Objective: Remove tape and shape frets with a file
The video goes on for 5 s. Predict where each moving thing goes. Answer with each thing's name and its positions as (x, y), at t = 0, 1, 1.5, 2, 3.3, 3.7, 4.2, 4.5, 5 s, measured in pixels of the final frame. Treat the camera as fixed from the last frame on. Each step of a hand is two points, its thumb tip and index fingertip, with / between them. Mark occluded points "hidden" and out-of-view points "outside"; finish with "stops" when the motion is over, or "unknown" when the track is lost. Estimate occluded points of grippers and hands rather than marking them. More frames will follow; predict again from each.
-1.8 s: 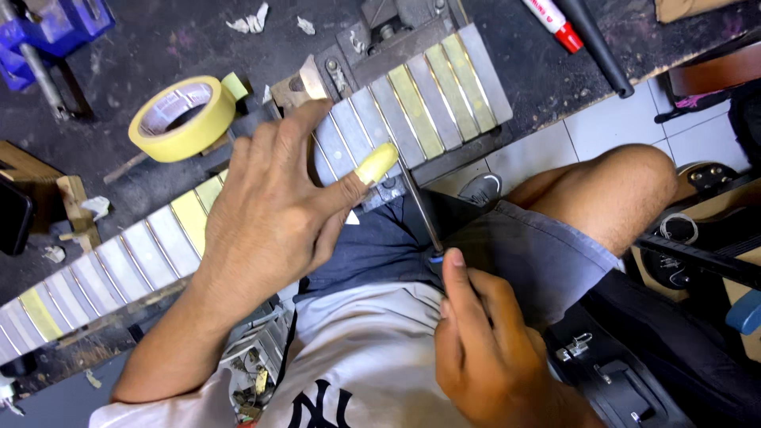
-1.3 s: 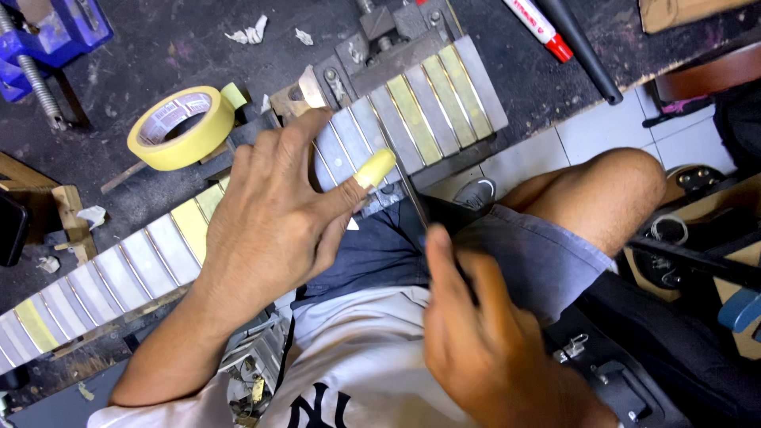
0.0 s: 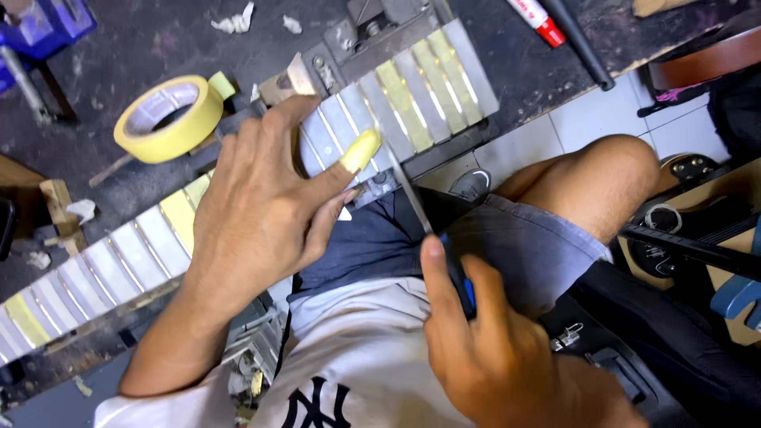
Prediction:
metal file with black and blue handle: (429, 233) (430, 236) (419, 179) (441, 223) (420, 212) (413, 202) (438, 240) (415, 196) (440, 243)
left hand: (345, 188)/(356, 152) (337, 186)/(369, 151) (350, 185)/(359, 149) (354, 214)/(354, 192) (350, 184)/(373, 119) (350, 181)/(363, 135) (349, 192)/(355, 173) (354, 185)/(357, 176) (342, 191)/(360, 179)
right hand: (447, 289)/(428, 237) (447, 292)/(425, 248) (439, 246)/(426, 181) (469, 280)/(464, 217) (455, 263)/(438, 205) (443, 248)/(430, 186) (463, 284)/(450, 229) (438, 260)/(426, 204) (456, 293)/(448, 230)

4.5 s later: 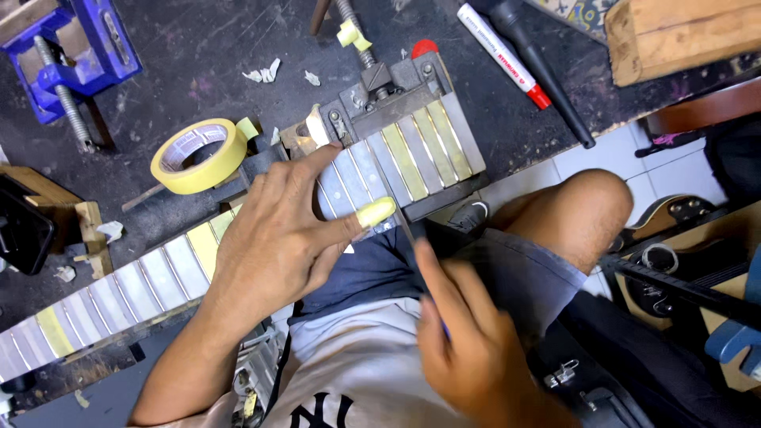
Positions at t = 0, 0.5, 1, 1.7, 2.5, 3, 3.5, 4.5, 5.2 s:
metal file with black and blue handle: (413, 243) (433, 284) (431, 283) (435, 295) (429, 275) (424, 276) (423, 282) (426, 273) (388, 206)
left hand: (359, 230)/(362, 221) (348, 232)/(365, 223) (345, 230)/(364, 224) (358, 239)/(349, 230) (343, 242)/(366, 218) (331, 236)/(373, 209) (345, 234)/(353, 218) (351, 235)/(364, 220) (365, 233)/(358, 173)
right hand: (431, 300)/(421, 251) (446, 330)/(440, 273) (447, 324)/(441, 272) (454, 337)/(448, 290) (448, 318)/(441, 269) (442, 320)/(437, 269) (437, 326)/(438, 274) (445, 337)/(430, 289) (404, 276)/(394, 212)

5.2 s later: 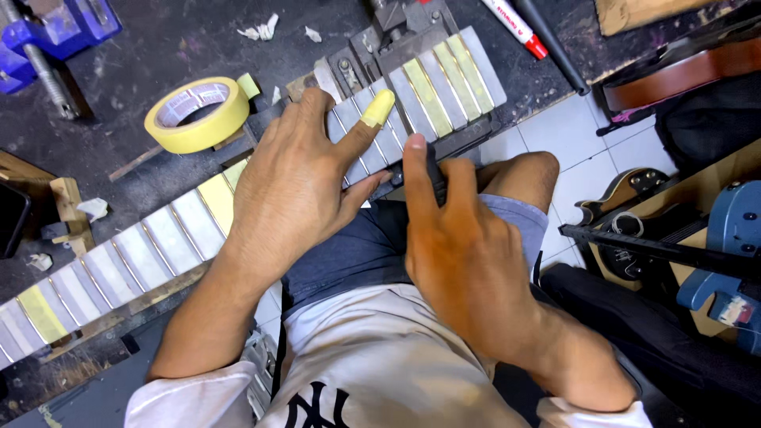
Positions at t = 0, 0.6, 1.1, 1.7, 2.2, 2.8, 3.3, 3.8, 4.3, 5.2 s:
metal file with black and blue handle: (411, 138) (420, 154) (506, 186) (436, 213) (408, 156) (436, 209) (437, 215) (425, 187) (406, 151) (403, 145)
left hand: (386, 172)/(378, 107) (384, 177)/(384, 104) (396, 169)/(372, 87) (373, 188)/(359, 170) (365, 180)/(376, 127) (366, 193)/(377, 120) (368, 174)/(369, 145) (372, 188)/(388, 124) (369, 188)/(369, 132) (359, 192)/(356, 135)
right hand: (429, 212)/(420, 141) (436, 229)/(433, 161) (516, 234)/(526, 184) (458, 256)/(456, 211) (434, 221)/(426, 173) (448, 250)/(445, 204) (454, 256)/(451, 211) (446, 243)/(442, 200) (430, 215)/(420, 168) (427, 210)/(413, 151)

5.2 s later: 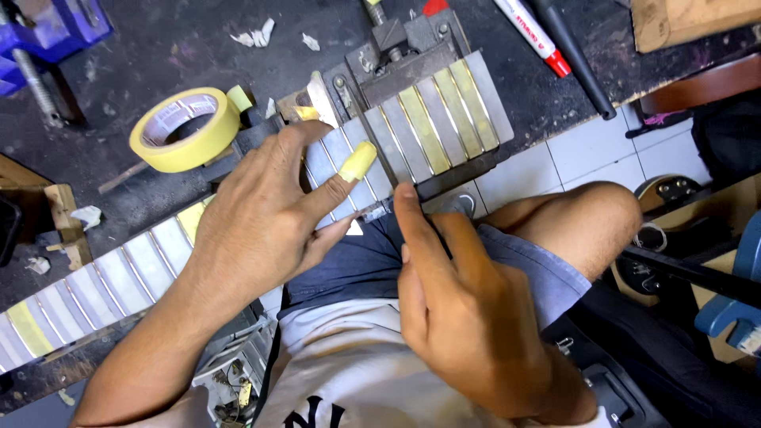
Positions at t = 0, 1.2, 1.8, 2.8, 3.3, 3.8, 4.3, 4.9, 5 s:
metal file with black and blue handle: (394, 182) (411, 215) (403, 198) (438, 268) (438, 274) (423, 251) (406, 205) (408, 195) (412, 215)
left hand: (349, 220)/(345, 163) (354, 217)/(363, 163) (355, 212)/(351, 164) (357, 217)/(352, 199) (352, 201)/(363, 167) (350, 211)/(362, 163) (355, 199)/(324, 164) (353, 212)/(356, 175) (353, 211)/(361, 166)
right hand: (416, 254)/(404, 191) (425, 281)/(421, 235) (421, 272)/(420, 209) (461, 312)/(453, 253) (460, 325)/(451, 266) (449, 311)/(445, 246) (431, 263)/(423, 210) (428, 262)/(420, 203) (439, 269)/(430, 214)

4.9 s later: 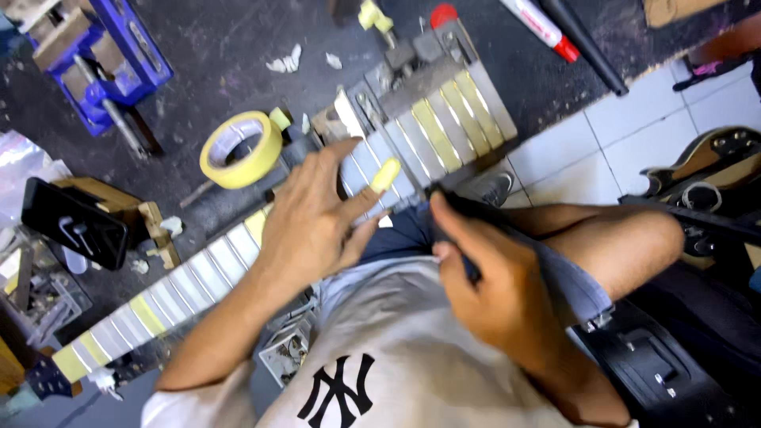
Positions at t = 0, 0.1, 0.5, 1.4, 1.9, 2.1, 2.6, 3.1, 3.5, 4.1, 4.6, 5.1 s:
metal file with black and blue handle: (423, 200) (429, 215) (426, 203) (444, 251) (445, 248) (446, 250) (430, 218) (435, 231) (441, 242) (428, 203) stops
black wireless earbud: (81, 231) (81, 231) (81, 231) (81, 231) (81, 231) (81, 231) (81, 231) (81, 231) (81, 231) (81, 231) (81, 231) (60, 227)
left hand: (380, 215)/(380, 184) (380, 214)/(383, 176) (367, 224)/(376, 179) (369, 214)/(371, 206) (374, 214)/(377, 209) (370, 213)/(378, 208) (372, 213)/(378, 204) (372, 212)/(375, 203) (368, 206)/(368, 203) (372, 209)/(369, 205) (194, 258)/(207, 258) (73, 231)/(24, 206)
right hand: (444, 253)/(433, 206) (455, 258)/(444, 212) (448, 258)/(441, 210) (461, 287)/(457, 243) (464, 286)/(457, 241) (460, 289)/(456, 252) (452, 261)/(441, 221) (461, 271)/(453, 230) (465, 274)/(457, 231) (450, 263)/(438, 223) (440, 240)/(442, 189) (436, 244)/(443, 194)

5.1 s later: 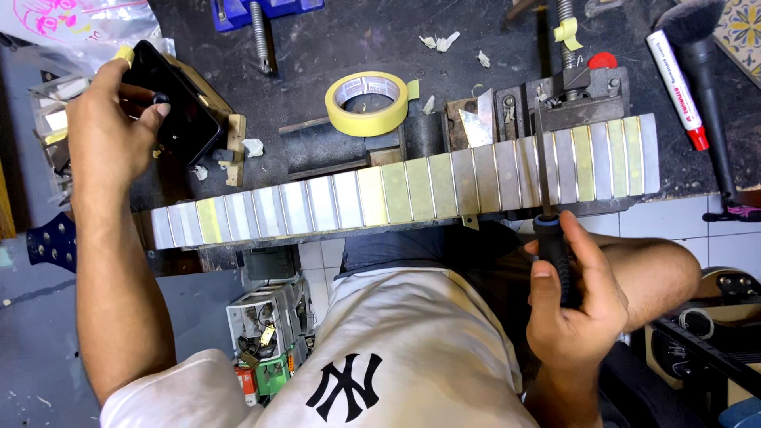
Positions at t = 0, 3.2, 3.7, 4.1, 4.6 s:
metal file with black and blue handle: (546, 216) (570, 238) (602, 245) (605, 234) (606, 249)
right hand: (544, 261)/(569, 218) (571, 282)/(588, 239) (575, 278)/(598, 239) (587, 278)/(631, 238) (596, 289)/(638, 252)

